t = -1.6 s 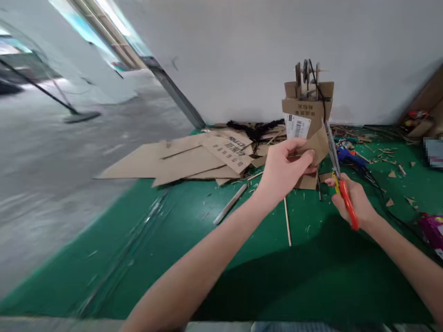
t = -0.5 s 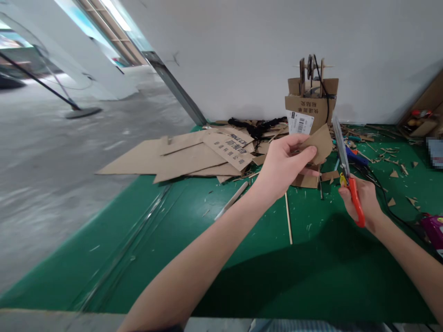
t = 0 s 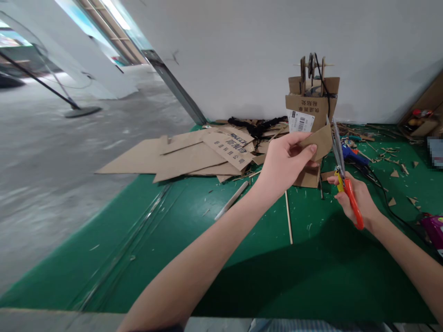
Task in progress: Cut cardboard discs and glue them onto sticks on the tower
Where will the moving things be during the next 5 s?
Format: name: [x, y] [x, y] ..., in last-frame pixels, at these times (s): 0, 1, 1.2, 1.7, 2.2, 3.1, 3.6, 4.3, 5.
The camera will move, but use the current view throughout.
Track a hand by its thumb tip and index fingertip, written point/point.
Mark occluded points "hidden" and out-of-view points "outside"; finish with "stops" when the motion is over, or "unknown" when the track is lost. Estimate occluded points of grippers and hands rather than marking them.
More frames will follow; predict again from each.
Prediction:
left hand: [318, 147]/[323, 143] [320, 146]/[314, 140] [319, 143]/[309, 142] [320, 147]/[315, 143] [320, 147]/[317, 141] [319, 148]/[317, 145] stops
right hand: [333, 191]/[329, 183] [335, 185]/[340, 195] [332, 191]/[328, 182] [332, 190]/[330, 184] [335, 186]/[346, 196] [332, 189]/[328, 183] [334, 187]/[346, 199] [331, 190]/[329, 184] [333, 189]/[333, 190]

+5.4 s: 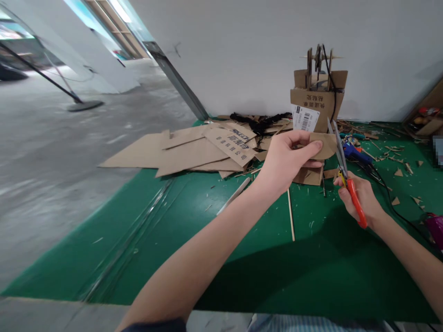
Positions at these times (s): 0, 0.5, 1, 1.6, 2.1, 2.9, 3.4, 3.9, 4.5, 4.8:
small brown cardboard piece: [324, 146] [325, 146] [321, 143] [322, 144] [323, 146] [320, 139] [322, 140] [324, 144] [323, 141] [319, 137]
left hand: [326, 142]/[323, 145] [325, 143]/[323, 147] [320, 141]/[318, 139] [322, 144]/[322, 148] [323, 144]/[320, 152] [322, 140]/[321, 140] [324, 145]/[320, 151] [327, 148]/[324, 155] [325, 144]/[323, 148] [324, 142]/[320, 143]
right hand: [336, 186]/[336, 187] [339, 183]/[347, 197] [337, 185]/[333, 184] [335, 191]/[332, 184] [335, 187]/[333, 185] [336, 185]/[335, 192] [333, 189]/[331, 186] [330, 194]/[330, 185] [340, 183]/[343, 194] [334, 189]/[332, 179]

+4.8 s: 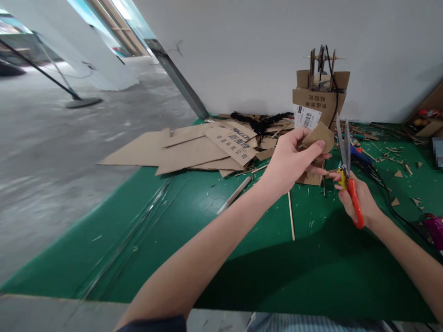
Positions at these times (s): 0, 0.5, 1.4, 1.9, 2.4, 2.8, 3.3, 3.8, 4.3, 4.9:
small brown cardboard piece: [320, 137] [323, 140] [324, 143] [325, 146] [324, 144] [323, 142] [318, 136] [323, 142] [325, 145] [326, 146]
left hand: [326, 143]/[322, 143] [329, 144]/[324, 145] [333, 145]/[323, 149] [335, 148]/[326, 151] [336, 146]/[326, 150] [331, 147]/[325, 150] [326, 143]/[321, 142] [333, 148]/[327, 149] [335, 148]/[330, 151] [335, 152]/[331, 153]
right hand: [335, 189]/[332, 179] [333, 190]/[330, 182] [334, 190]/[330, 183] [337, 189]/[333, 189] [339, 189]/[340, 189] [337, 186]/[344, 190] [336, 190]/[332, 180] [334, 193]/[330, 183] [336, 188]/[336, 193] [337, 188]/[341, 195]

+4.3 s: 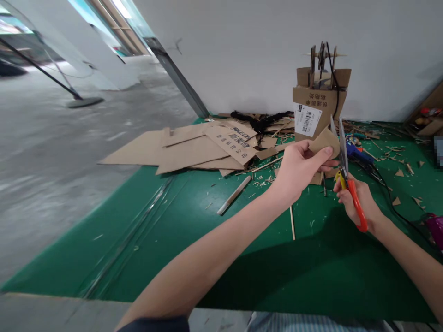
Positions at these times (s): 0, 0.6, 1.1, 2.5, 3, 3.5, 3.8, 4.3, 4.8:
right hand: [337, 188]/[336, 192] [338, 187]/[342, 195] [336, 192]/[331, 182] [336, 193]/[333, 194] [338, 187]/[344, 201] [332, 193]/[330, 185] [331, 194]/[329, 186] [335, 188]/[333, 192] [333, 192]/[330, 184]

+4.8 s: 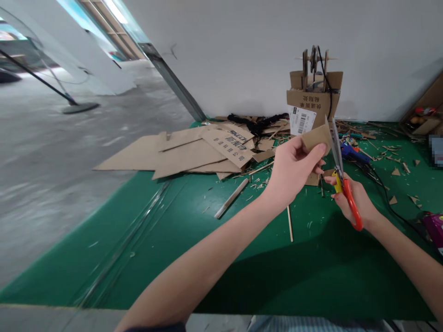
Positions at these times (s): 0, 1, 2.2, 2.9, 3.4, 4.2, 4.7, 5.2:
left hand: [328, 145]/[324, 148] [330, 150]/[325, 155] [331, 149]/[327, 152] [333, 151]/[329, 156] [330, 150]/[325, 155] [331, 151]/[326, 158] stops
right hand: [329, 193]/[326, 185] [333, 189]/[336, 197] [331, 195]/[324, 188] [331, 191]/[327, 194] [330, 195]/[326, 188] [333, 191]/[327, 187] [333, 187]/[333, 193] [335, 186]/[342, 197]

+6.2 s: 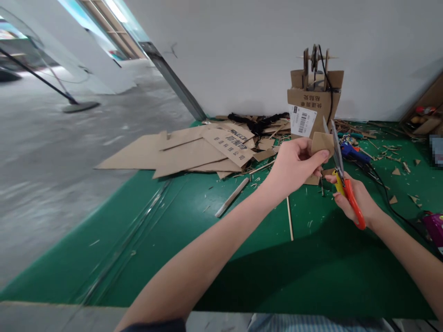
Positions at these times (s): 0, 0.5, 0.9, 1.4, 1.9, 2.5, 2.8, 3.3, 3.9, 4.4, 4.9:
left hand: [329, 153]/[325, 160] [329, 152]/[325, 158] [330, 153]/[326, 158] [328, 150]/[324, 152] [329, 154]/[323, 159] [331, 155]/[328, 161] [331, 155]/[328, 161] [325, 150]/[323, 150] [327, 154]/[324, 161] stops
right hand: [328, 196]/[325, 183] [333, 190]/[330, 187] [333, 185]/[339, 193] [331, 193]/[325, 182] [329, 193]/[327, 184] [333, 187]/[337, 193] [334, 186]/[347, 197] [330, 190]/[328, 181] [329, 193]/[327, 181] [330, 188]/[330, 184] [331, 183]/[336, 190]

